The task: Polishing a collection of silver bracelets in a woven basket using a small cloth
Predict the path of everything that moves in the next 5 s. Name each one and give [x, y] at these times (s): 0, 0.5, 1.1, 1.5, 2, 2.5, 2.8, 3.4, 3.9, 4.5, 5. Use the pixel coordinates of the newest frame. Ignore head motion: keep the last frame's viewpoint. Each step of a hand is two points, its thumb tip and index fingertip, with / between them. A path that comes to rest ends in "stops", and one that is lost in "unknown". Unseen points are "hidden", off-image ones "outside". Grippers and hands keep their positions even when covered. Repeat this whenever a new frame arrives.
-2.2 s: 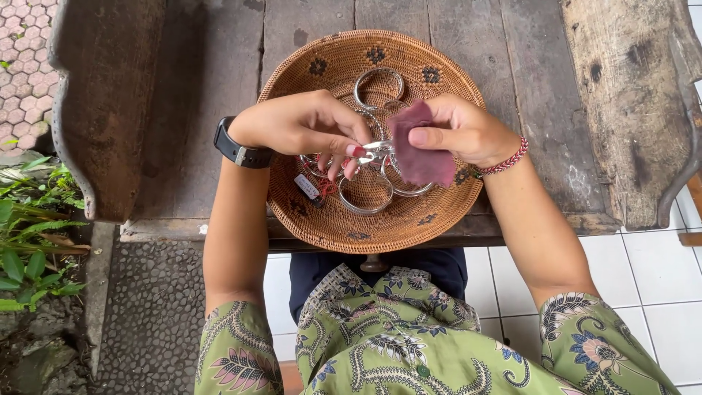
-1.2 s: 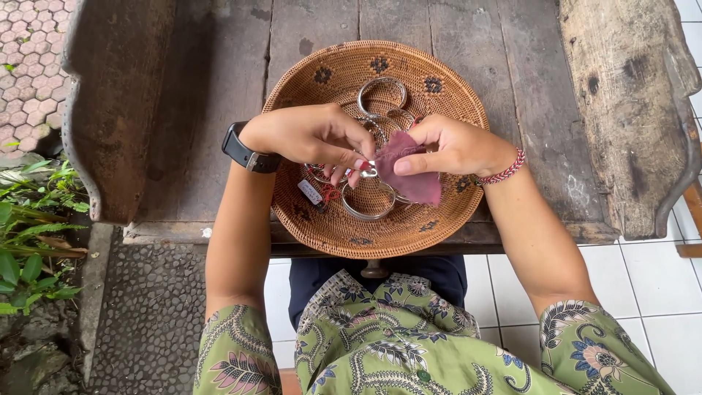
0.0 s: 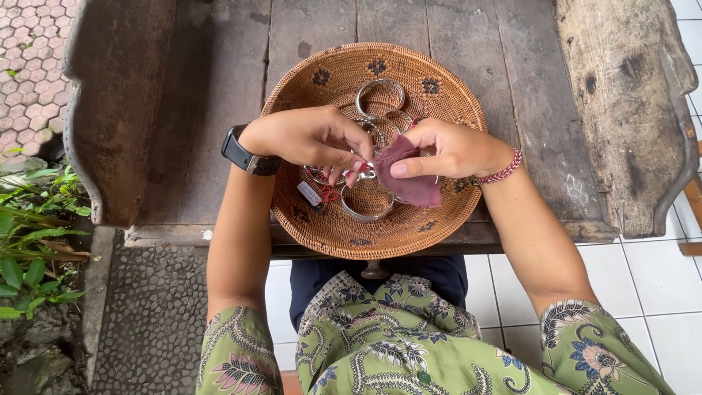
small maroon polishing cloth: [406, 172] [411, 177] [413, 168] [414, 165] [405, 159] [405, 162] [409, 165] [414, 166] [423, 168] [395, 153] [411, 157]
silver bracelet: [370, 170] [374, 170] [377, 161] [379, 160] [376, 158] [374, 166] [377, 163] [378, 166] [380, 164] [374, 165] [382, 164]
right hand: [390, 165]/[392, 181] [397, 172]/[388, 191] [397, 156]/[383, 167] [397, 154]/[388, 170] [392, 149]/[388, 166] [393, 156]/[385, 164] [398, 156]/[384, 165] [403, 156]/[392, 166] [411, 159]/[404, 164] [387, 155]/[377, 156] [403, 152]/[388, 153]

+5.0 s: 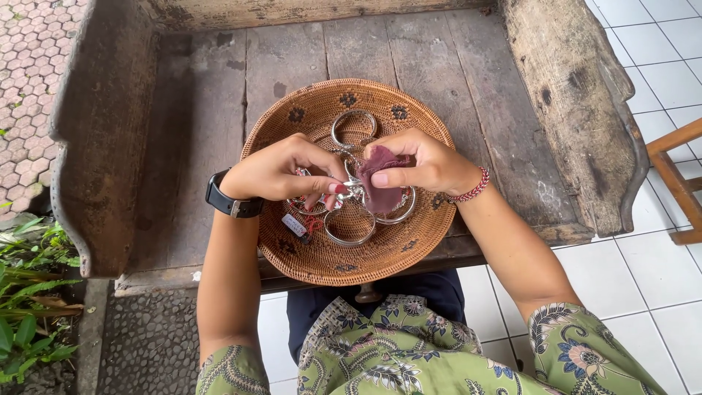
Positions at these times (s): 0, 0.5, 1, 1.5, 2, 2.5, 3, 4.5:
small maroon polishing cloth: [383, 180] [385, 176] [370, 164] [375, 152] [372, 158] [369, 151] [369, 160] [381, 155]
silver bracelet: [353, 190] [341, 179] [340, 152] [339, 148] [339, 164] [337, 159] [341, 164] [349, 157]
left hand: [342, 189]/[342, 202] [331, 178]/[331, 195] [334, 142]/[325, 165] [335, 141]/[328, 165] [337, 163]/[327, 184] [337, 164]/[328, 184] [341, 167]/[332, 187] [340, 170]/[339, 187]
right hand: [375, 176]/[361, 178] [372, 163]/[368, 178] [358, 150]/[353, 169] [365, 133]/[364, 155] [363, 148]/[355, 160] [360, 139]/[359, 153] [358, 148]/[364, 153] [372, 143]/[370, 148]

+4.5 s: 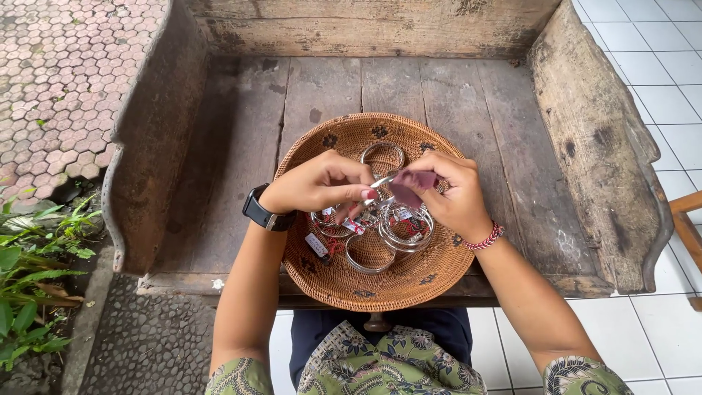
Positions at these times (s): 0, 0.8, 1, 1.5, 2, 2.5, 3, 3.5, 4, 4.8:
small maroon polishing cloth: [410, 185] [405, 185] [410, 186] [424, 167] [412, 184] [401, 198] [405, 201] [404, 201] [401, 208] [418, 205]
silver bracelet: [381, 184] [380, 169] [380, 173] [380, 161] [382, 175] [378, 198] [384, 196] [381, 194] [378, 202] [390, 201]
left hand: [371, 195]/[368, 211] [370, 173]/[363, 190] [372, 180]/[365, 198] [361, 172]/[358, 191] [372, 183]/[369, 196] [380, 196]/[378, 206] [382, 195]/[386, 202] [383, 196]/[388, 203] [382, 204]/[387, 212] [378, 204]/[383, 212]
right hand: [403, 173]/[401, 178] [404, 162]/[398, 183] [403, 165]/[396, 182] [432, 144]/[413, 143] [408, 173]/[406, 165] [388, 196]/[389, 193] [396, 191]/[397, 197] [390, 195]/[393, 199] [387, 204]/[389, 209] [408, 203]/[411, 210]

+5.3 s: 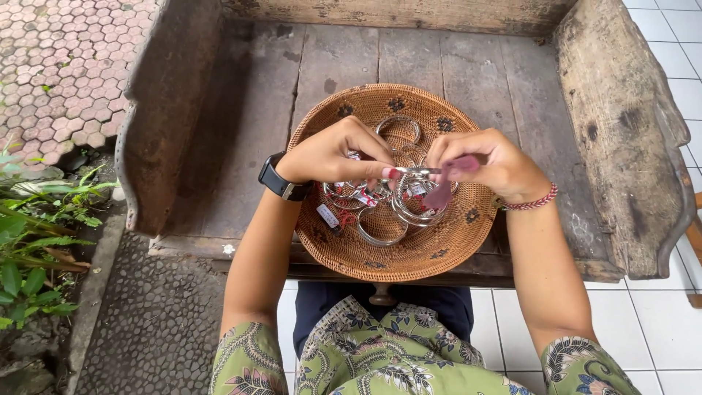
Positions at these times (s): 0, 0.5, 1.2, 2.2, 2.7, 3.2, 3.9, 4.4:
small maroon polishing cloth: [448, 180] [442, 185] [433, 170] [422, 172] [426, 172] [428, 168] [426, 155] [431, 166]
silver bracelet: [414, 172] [411, 176] [409, 166] [405, 166] [408, 165] [406, 164] [405, 155] [409, 160]
left hand: [399, 176]/[401, 186] [399, 181]/[405, 193] [398, 169]/[397, 186] [406, 168]/[410, 179] [406, 165]/[405, 180] [407, 164]/[407, 179] [398, 155]/[403, 172] [397, 162]/[401, 176]
right hand: [437, 177]/[439, 185] [431, 174]/[428, 179] [433, 157]/[426, 163] [419, 165]/[417, 176] [421, 164]/[418, 169] [419, 161]/[420, 171] [418, 152]/[417, 146] [423, 157]/[417, 156]

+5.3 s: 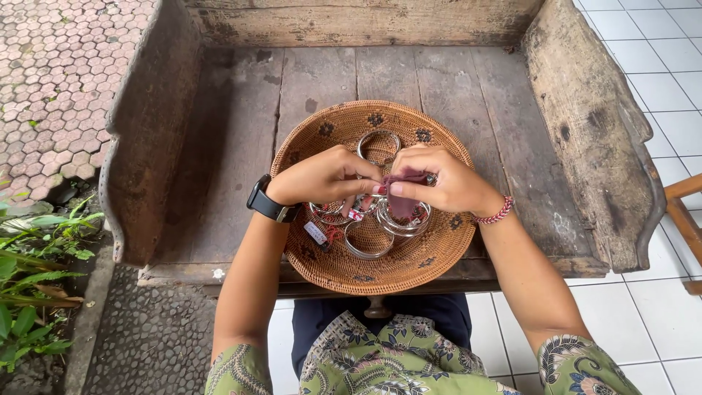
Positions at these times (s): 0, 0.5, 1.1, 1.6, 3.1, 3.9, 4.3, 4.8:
small maroon polishing cloth: [405, 193] [426, 203] [427, 195] [406, 202] [424, 190] [403, 187] [419, 199] [405, 195]
silver bracelet: [384, 189] [394, 201] [394, 198] [384, 198] [390, 189] [385, 192] [392, 202] [384, 198]
left hand: [379, 190]/[383, 203] [376, 205]/[378, 219] [373, 203]/[377, 216] [381, 199]/[386, 208] [376, 187]/[373, 199] [383, 192]/[390, 198] [383, 203]/[387, 212] [384, 201]/[394, 206]
right hand: [390, 188]/[396, 194] [412, 199]/[418, 210] [414, 195]/[416, 208] [397, 202]/[394, 210] [412, 185]/[419, 195] [398, 187]/[393, 189] [407, 197]/[406, 209] [396, 187]/[391, 201]

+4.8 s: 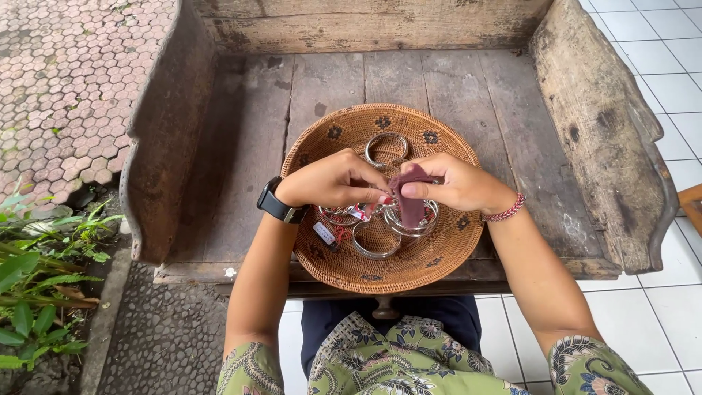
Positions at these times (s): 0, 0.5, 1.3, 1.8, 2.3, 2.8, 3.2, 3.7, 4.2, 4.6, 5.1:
small maroon polishing cloth: [411, 195] [409, 191] [426, 198] [410, 195] [413, 197] [422, 198] [424, 195] [420, 197] [420, 196] [407, 198] [406, 202]
right hand: [402, 188]/[398, 201] [396, 181]/[393, 160] [416, 182]/[423, 194] [396, 186]/[403, 192] [404, 185]/[412, 196] [409, 184]/[417, 196] [413, 182]/[420, 192] [410, 183]/[417, 193] [411, 184]/[418, 194] [396, 193]/[399, 195] [397, 194]/[398, 199]

